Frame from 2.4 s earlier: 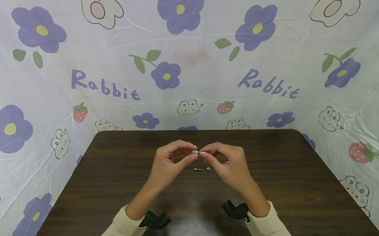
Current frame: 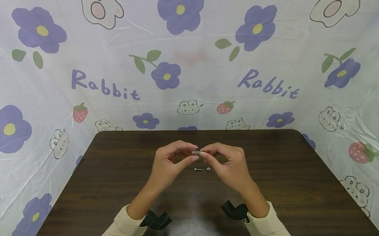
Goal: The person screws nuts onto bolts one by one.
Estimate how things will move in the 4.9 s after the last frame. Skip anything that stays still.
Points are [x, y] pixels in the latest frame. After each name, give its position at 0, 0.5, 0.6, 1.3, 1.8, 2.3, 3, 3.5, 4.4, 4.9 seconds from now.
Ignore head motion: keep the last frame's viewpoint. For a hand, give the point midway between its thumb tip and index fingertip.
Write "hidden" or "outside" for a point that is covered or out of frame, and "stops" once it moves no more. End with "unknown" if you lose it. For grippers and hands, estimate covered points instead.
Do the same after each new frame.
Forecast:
silver bolt: [198, 153] [197, 153] [197, 153] [197, 152] [194, 152] [185, 167] [183, 187] stops
silver hex nut: [195, 153] [194, 153] [195, 153] [194, 152] [192, 152] [183, 167] [181, 186] stops
left hand: [199, 150] [199, 151] [198, 150] [199, 150] [194, 149] [188, 163] [186, 180] [185, 182] [192, 171] [198, 164]
right hand: [203, 151] [202, 151] [202, 152] [202, 151] [198, 151] [191, 165] [189, 181] [188, 184] [197, 172] [208, 163]

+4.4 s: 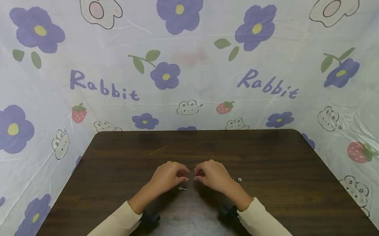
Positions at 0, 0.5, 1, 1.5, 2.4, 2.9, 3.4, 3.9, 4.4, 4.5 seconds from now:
silver bolt: [198, 170] [198, 170] [198, 171] [198, 170] [191, 157] [188, 149] [190, 150] [196, 151] stops
silver hex nut: [208, 170] [208, 170] [208, 170] [208, 170] [207, 169] [206, 165] [204, 159] [203, 152] [200, 151] [200, 150]
left hand: [192, 171] [197, 164] [198, 165] [199, 165] [194, 152] [190, 145] [191, 145] [196, 148] stops
right hand: [197, 173] [208, 163] [208, 166] [209, 167] [208, 163] [207, 160] [204, 154] [204, 149] [201, 149] [201, 148]

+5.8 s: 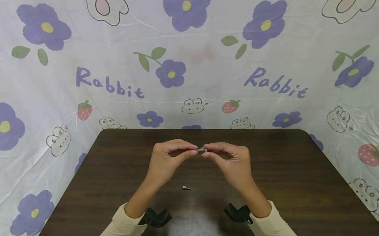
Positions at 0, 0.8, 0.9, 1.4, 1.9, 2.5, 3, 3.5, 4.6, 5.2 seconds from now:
right hand: [206, 148] [208, 150] [209, 151] [215, 145] [207, 146] [209, 150] [212, 147] [207, 148] [210, 145] [208, 151]

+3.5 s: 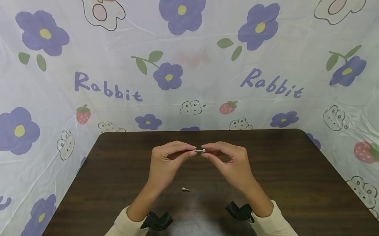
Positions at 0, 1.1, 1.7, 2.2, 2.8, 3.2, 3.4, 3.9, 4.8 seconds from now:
right hand: [205, 149] [208, 146] [206, 152] [213, 153] [205, 150] [205, 150] [205, 151] [210, 156] [206, 150]

